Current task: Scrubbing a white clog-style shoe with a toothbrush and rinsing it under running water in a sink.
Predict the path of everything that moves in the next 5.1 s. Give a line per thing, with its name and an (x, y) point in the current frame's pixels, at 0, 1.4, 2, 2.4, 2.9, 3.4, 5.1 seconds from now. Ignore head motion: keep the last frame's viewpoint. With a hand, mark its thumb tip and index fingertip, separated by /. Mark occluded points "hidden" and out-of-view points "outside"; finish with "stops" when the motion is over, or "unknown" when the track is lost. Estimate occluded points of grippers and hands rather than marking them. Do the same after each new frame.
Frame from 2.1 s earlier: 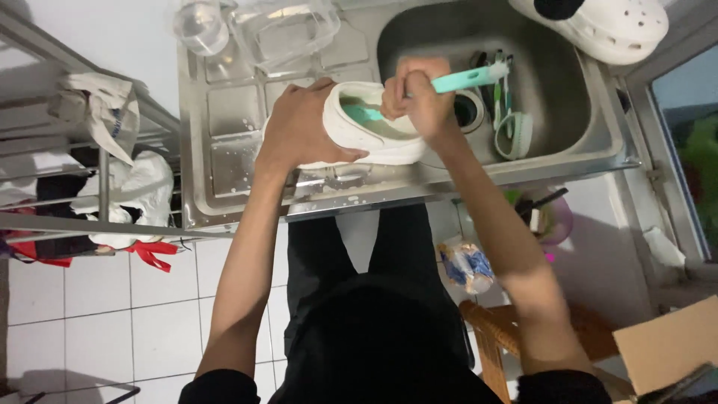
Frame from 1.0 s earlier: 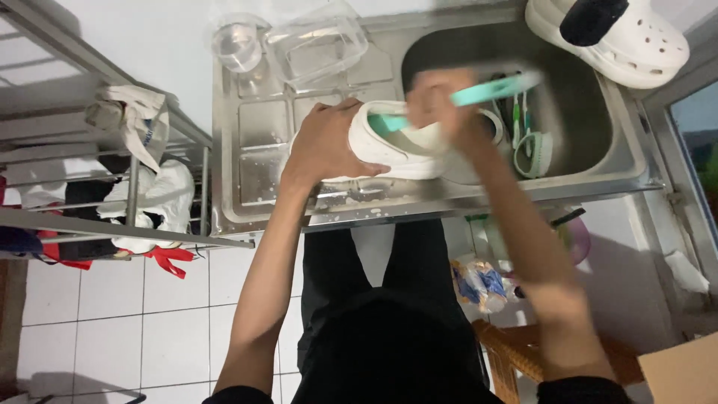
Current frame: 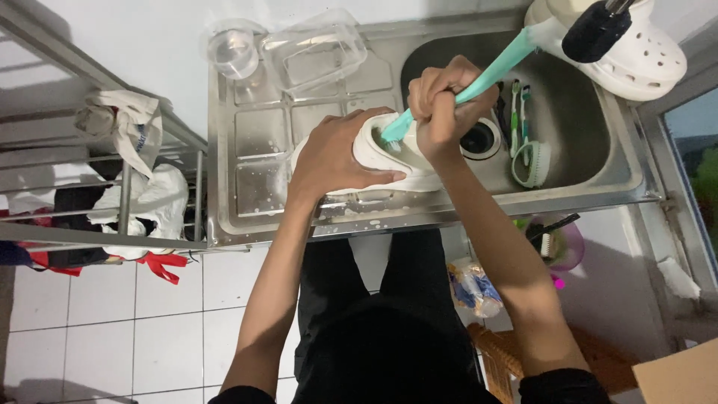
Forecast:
white clog shoe: (376, 155) (372, 158) (371, 159) (368, 155) (369, 155) (364, 140) (371, 137)
long teal brush: (466, 90) (440, 86) (451, 101) (458, 110) (448, 90) (537, 118) (574, 106)
left hand: (405, 179)/(395, 116) (399, 183)/(384, 124) (398, 188)/(383, 124) (397, 185)/(380, 122) (394, 187)/(382, 128) (398, 163)/(354, 78) (577, 110)/(606, 83)
right hand: (431, 90)/(440, 105) (416, 83)/(417, 51) (446, 64)/(452, 101) (461, 80)/(459, 109) (430, 77)/(446, 95) (570, 77)/(561, 117) (568, 136)/(581, 100)

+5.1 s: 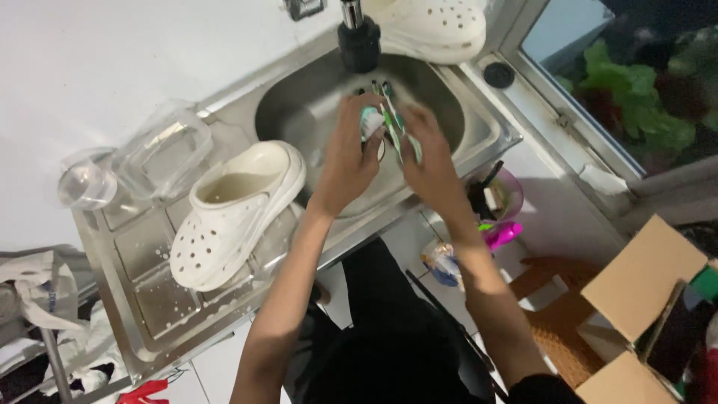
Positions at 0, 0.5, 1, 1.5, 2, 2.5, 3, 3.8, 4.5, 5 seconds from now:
long teal brush: (371, 121) (367, 112) (350, 77) (340, 133) (352, 123) (362, 115) (365, 117) (374, 132) (348, 113) (360, 126)
left hand: (379, 122)/(382, 94) (372, 116)/(380, 92) (355, 62)/(364, 58) (367, 61)/(367, 46) (332, 73)/(351, 71) (359, 125)/(372, 139) (331, 78)/(360, 77) (360, 83)/(361, 72) (311, 77)/(339, 79) (333, 72)/(351, 90)
right hand: (400, 136)/(391, 105) outside (376, 85)/(378, 89) (352, 82)/(352, 80) (353, 67)/(345, 81) (367, 53)/(361, 66) (381, 90)/(356, 69) (367, 86)/(355, 67) (362, 73)/(357, 75) (381, 63)/(363, 55)

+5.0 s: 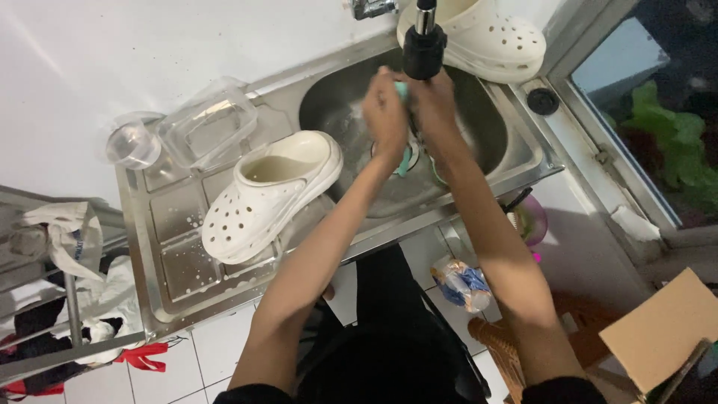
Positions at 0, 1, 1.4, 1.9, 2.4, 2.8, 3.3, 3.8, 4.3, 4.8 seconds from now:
white clog shoe: (270, 195) (270, 195) (270, 195) (270, 195) (270, 195) (270, 195) (270, 195) (301, 173) (288, 172) (323, 167)
long teal brush: (404, 129) (428, 135) (423, 129) (416, 134) (412, 141) (428, 132) (436, 133) (435, 139) (447, 164) (447, 164)
black flexible faucet head: (423, 52) (423, 52) (423, 52) (423, 52) (423, 52) (423, 52) (423, 52) (421, 63) (420, 74) (428, 54)
left hand: (389, 73)/(402, 93) (436, 84)/(432, 79) (432, 91)/(431, 85) (421, 93)/(422, 84) (424, 107)/(418, 83) (407, 106)/(412, 85) (373, 154)/(373, 137) (324, 155)/(312, 145) (314, 185)/(312, 166) (362, 181)/(357, 174)
right hand: (436, 70)/(419, 60) (417, 132)/(424, 138) (412, 134)/(422, 142) (406, 138)/(414, 146) (407, 135)/(410, 105) (409, 107)/(415, 80) (414, 103)/(421, 66) (437, 123)/(430, 108) (401, 72)/(406, 88) (388, 112)/(385, 137)

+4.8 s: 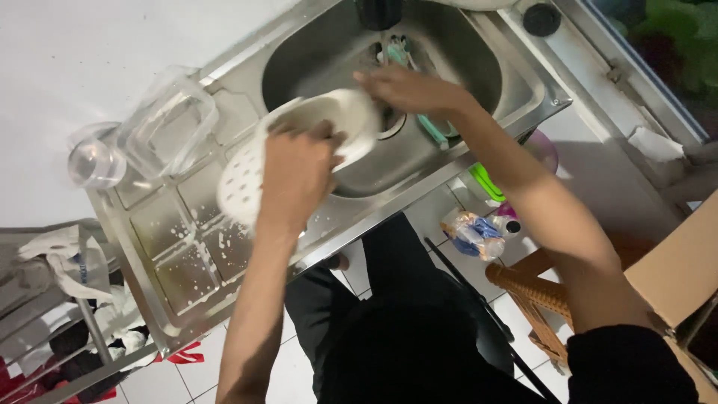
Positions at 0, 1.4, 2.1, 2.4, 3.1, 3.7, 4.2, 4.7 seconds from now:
white clog shoe: (297, 151) (394, 87) (393, 82) (370, 89) (356, 79) (378, 77) (360, 57) (384, 63)
left hand: (343, 160)/(336, 154) (375, 11)/(387, 24) (360, 22)/(380, 28) (400, 83)/(343, 34) (278, 56)/(287, 51) (341, 30)/(356, 8) (345, 6)/outside (422, 95)/outside
right hand: (356, 75)/(361, 102) (400, 39)/outside (418, 20)/(385, 27) (396, 51)/(381, 47) (408, 102)/(413, 33) (359, 80)/(365, 17) (383, 51)/(374, 13) (413, 74)/(398, 42)

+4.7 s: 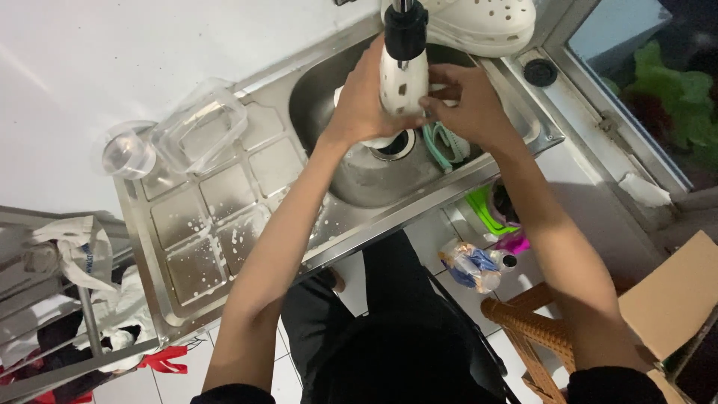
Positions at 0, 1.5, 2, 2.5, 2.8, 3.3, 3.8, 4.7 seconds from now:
white clog shoe: (398, 88) (399, 92) (372, 106) (381, 100) (389, 106) (375, 103) (370, 105) (391, 103)
left hand: (429, 117)/(400, 32) (367, 110)/(335, 72) (366, 137)/(377, 78) (386, 134)/(363, 75) (384, 134)/(386, 87) (377, 128)/(361, 65) (377, 127)/(343, 52) (386, 136)/(370, 70)
right hand: (422, 99)/(411, 73) (465, 69)/(451, 73) (413, 95)/(414, 89) (424, 100)/(428, 116) (421, 111)/(418, 118) (399, 112)/(392, 108) (409, 120)/(399, 116) outside/(374, 32)

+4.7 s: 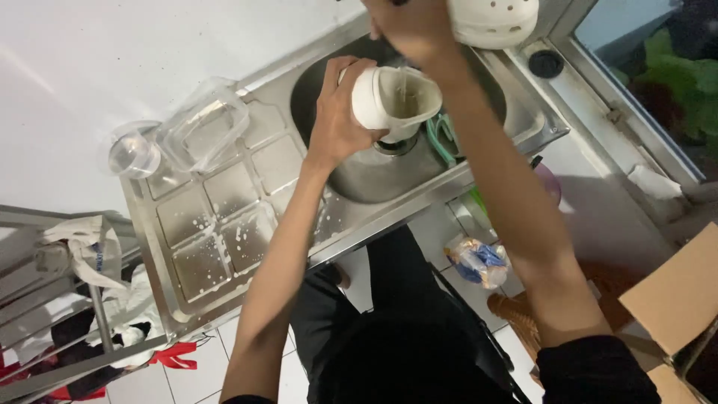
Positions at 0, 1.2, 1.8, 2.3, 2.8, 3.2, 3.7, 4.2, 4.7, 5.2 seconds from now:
white clog shoe: (393, 99) (377, 116) (379, 114) (315, 80) (362, 125) (348, 130) (368, 152) (369, 156) (378, 157) (379, 155)
black flexible faucet head: (395, 28) (370, 68) (350, 65) (350, 81) (371, 79) (367, 102) (370, 85) (387, 107) (395, 100) (394, 87)
left hand: (389, 132)/(371, 66) (382, 141)/(352, 81) (393, 124)/(360, 56) (323, 81)/(276, 70) (372, 152)/(349, 96) (354, 154)/(333, 104) (340, 181)/(355, 138) (334, 187)/(357, 141) (331, 191)/(368, 151) (367, 172)/(378, 148)
right hand: outside/(374, 28) (343, 12)/(361, 68) (328, 2)/outside (328, 30)/(337, 77) (358, 40)/(362, 68) (353, 65)/(358, 101) (356, 46)/(367, 81) (358, 92)/(362, 114) (361, 80)/(364, 94) (379, 22)/(397, 32)

